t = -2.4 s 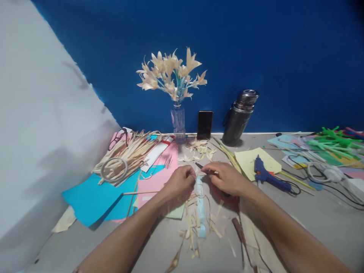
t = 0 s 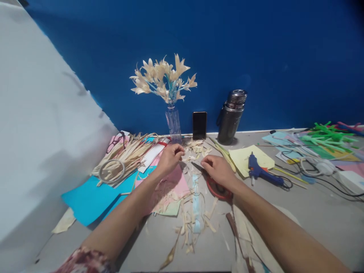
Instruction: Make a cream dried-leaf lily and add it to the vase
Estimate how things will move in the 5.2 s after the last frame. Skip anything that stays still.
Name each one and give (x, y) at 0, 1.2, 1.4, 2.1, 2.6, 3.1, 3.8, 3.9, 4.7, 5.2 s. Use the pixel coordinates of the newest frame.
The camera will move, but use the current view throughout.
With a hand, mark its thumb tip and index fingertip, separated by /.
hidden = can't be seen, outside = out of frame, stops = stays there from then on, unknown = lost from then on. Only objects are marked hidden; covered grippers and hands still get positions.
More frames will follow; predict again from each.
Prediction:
cream dried-leaf petal: hidden (204, 167) (202, 170) (201, 166) (194, 177) (193, 181) (185, 164) (184, 163) (184, 177) (186, 167)
cream dried-leaf petal: hidden hidden hidden hidden hidden hidden (198, 156) (197, 157) (189, 176) (189, 168)
left hand: (183, 153)/(184, 154) (139, 163)/(139, 165) (114, 210)/(114, 211) unknown
right hand: (203, 163)/(202, 167) (201, 164)/(206, 166) (200, 167)/(205, 169) (199, 167)/(203, 171) (194, 178)/(198, 179) (195, 184)/(198, 186) (200, 155)/(201, 155) (201, 154)/(201, 156) (193, 177)/(190, 175) (189, 168)/(192, 170)

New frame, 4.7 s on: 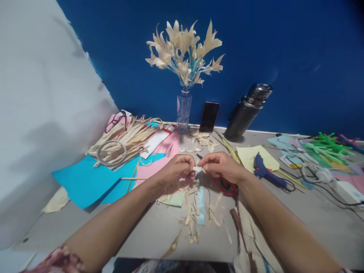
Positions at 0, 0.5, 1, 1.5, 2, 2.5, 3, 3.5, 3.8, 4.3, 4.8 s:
cream dried-leaf petal: (195, 169) (197, 158) (192, 156) (197, 159) (198, 159) (194, 157) (194, 156) (197, 163) (199, 166) (198, 166) (196, 159)
cream dried-leaf petal: (199, 168) (200, 160) (197, 160) (202, 160) (200, 159) (204, 155) (205, 155) (200, 163) (201, 165) (202, 164) (200, 157)
left hand: (193, 175)/(194, 170) (198, 163)/(194, 162) (196, 159)/(191, 161) (202, 162)/(197, 163) (202, 161)/(195, 166) (197, 160)/(192, 164) (197, 161)/(193, 160) (198, 164)/(195, 164) (200, 169)/(198, 166) (201, 167)/(197, 167) (198, 161)/(194, 163)
right hand: (203, 169)/(199, 167) (201, 160)/(202, 162) (199, 160)/(198, 159) (199, 169)/(197, 160) (201, 161)/(199, 161) (205, 155)/(209, 158) (204, 158)/(208, 161) (204, 165)/(204, 169) (204, 167)/(204, 171) (202, 166)/(202, 167) (197, 160)/(202, 166)

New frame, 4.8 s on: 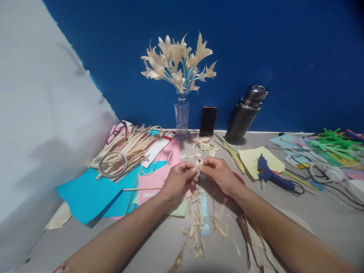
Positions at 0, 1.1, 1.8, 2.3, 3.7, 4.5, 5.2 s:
blue hot glue gun: (270, 175) (270, 175) (270, 175) (270, 175) (269, 169) (302, 161) (268, 162)
cream dried-leaf petal: (197, 165) (196, 165) (196, 164) (195, 162) (247, 150) (235, 144) (224, 152)
left hand: (199, 168)/(195, 170) (197, 168)/(194, 170) (199, 169)/(194, 173) (197, 167)/(194, 172) (252, 145)/(250, 147) (240, 145)/(235, 151) (226, 153)/(224, 159)
right hand: (198, 166)/(204, 173) (197, 166)/(203, 172) (201, 164)/(201, 167) (200, 164)/(204, 167) (273, 177)/(272, 174) (294, 170)/(284, 172) (260, 169)/(252, 173)

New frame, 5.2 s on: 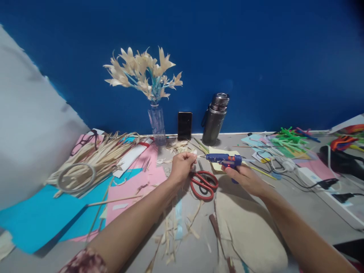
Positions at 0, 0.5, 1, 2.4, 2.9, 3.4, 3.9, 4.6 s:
blue hot glue gun: (227, 160) (225, 160) (225, 160) (225, 160) (224, 161) (240, 167) (233, 178) (244, 190)
left hand: (197, 156)/(196, 162) (198, 155)/(196, 162) (198, 156)/(197, 162) (198, 156)/(196, 162) (198, 156)/(196, 162) (201, 154)/(197, 161) (206, 156)/(200, 161) (198, 168)/(194, 173)
right hand: (225, 168)/(221, 172) (222, 166)/(220, 173) (223, 166)/(223, 175) (222, 167)/(216, 167) (222, 167)/(217, 168) (241, 173)/(240, 172) (244, 177)/(238, 168) (226, 165)/(221, 166)

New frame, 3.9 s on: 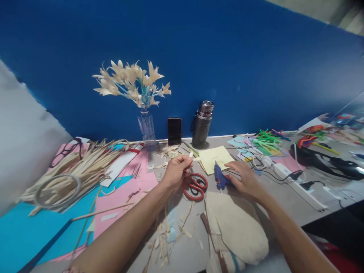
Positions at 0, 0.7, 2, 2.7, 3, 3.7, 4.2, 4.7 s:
cream dried-leaf petal: (191, 155) (182, 163) (182, 170) (187, 175) (187, 175) (186, 174) (187, 179) (186, 175)
cream dried-leaf petal: hidden hidden (189, 170) (190, 176) stops
left hand: (195, 158)/(190, 164) (186, 169)/(184, 174) (186, 179)/(182, 181) (189, 181)/(183, 186) (188, 181)/(184, 183) (187, 180)/(181, 186) (189, 182)/(183, 186) (186, 179)/(183, 184)
right hand: (230, 175)/(223, 167) (211, 164)/(207, 166) (192, 169)/(193, 173) (193, 174)/(194, 178) (192, 175)/(193, 178) (191, 175)/(192, 178) (188, 174)/(192, 181) (189, 170)/(192, 180)

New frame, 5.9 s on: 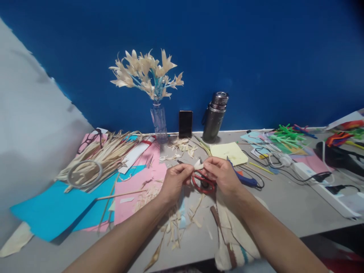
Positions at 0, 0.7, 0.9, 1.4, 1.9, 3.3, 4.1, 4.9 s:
right hand: (203, 163)/(205, 169) (200, 166)/(203, 172) (200, 167)/(201, 173) (202, 164)/(203, 171) (199, 166)/(201, 170) (198, 166)/(200, 173) (197, 168)/(199, 173) (204, 163)/(207, 167)

